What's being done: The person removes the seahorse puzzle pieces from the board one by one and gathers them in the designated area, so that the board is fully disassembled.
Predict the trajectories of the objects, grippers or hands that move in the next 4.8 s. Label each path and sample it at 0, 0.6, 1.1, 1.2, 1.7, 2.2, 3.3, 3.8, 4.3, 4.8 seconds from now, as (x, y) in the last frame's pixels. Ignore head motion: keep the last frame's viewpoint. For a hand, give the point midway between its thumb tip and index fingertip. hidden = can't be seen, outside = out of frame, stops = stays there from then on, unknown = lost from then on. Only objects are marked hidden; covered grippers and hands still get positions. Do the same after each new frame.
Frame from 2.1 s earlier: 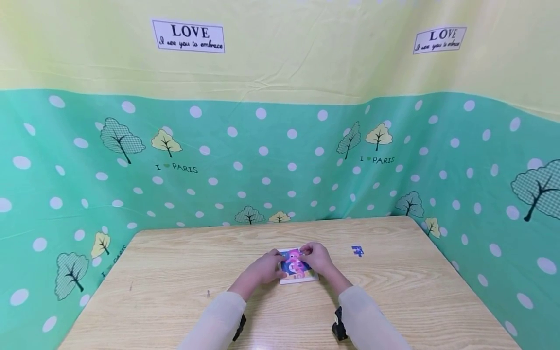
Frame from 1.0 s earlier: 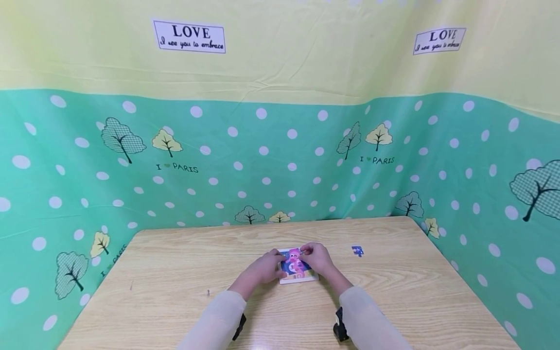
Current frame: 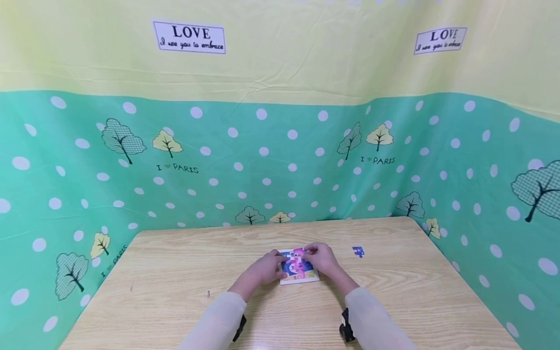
pink seahorse-head puzzle piece: (299, 253) (305, 251) (310, 250) (312, 250) (316, 249) (320, 249) (328, 250) (331, 251) (335, 251) (338, 252)
right hand: (301, 255) (306, 254) (313, 253) (314, 253) (319, 253) (322, 252) (332, 254) (336, 255) (339, 255) (343, 255)

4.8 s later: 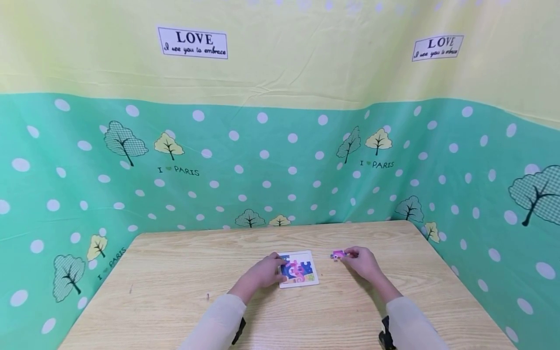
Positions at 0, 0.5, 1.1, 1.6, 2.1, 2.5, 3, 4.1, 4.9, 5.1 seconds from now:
right hand: (342, 258) (345, 258) (347, 258) (349, 259) (347, 259) (347, 259) (346, 258) (345, 256) (328, 255) (323, 256)

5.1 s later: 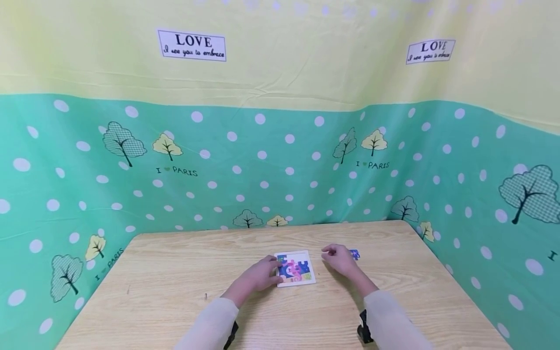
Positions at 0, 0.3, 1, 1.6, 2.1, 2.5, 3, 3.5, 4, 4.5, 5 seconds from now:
right hand: (320, 255) (313, 257) (297, 258) (287, 261) (284, 261) stops

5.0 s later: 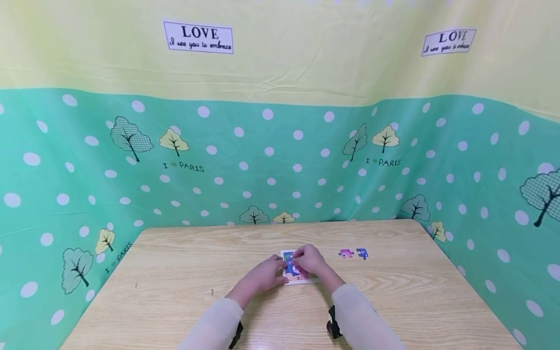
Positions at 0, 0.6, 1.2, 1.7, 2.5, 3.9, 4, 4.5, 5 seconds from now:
teal and blue corner puzzle piece: (288, 257) (288, 257) (290, 255) (293, 253) (304, 251) (317, 252) (318, 252) (323, 254) (327, 254)
right hand: (290, 262) (290, 261) (291, 259) (294, 256) (305, 255) (318, 258) (320, 258) (325, 259) (329, 260)

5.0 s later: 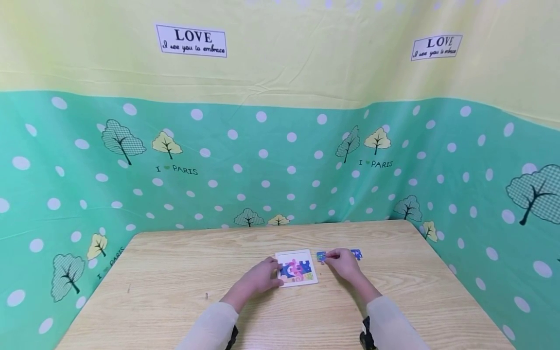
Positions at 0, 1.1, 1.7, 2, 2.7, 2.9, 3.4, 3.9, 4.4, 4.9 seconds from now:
right hand: (324, 261) (325, 259) (326, 259) (326, 259) (327, 259) (327, 259) (326, 259) (326, 258) (319, 260) (311, 263)

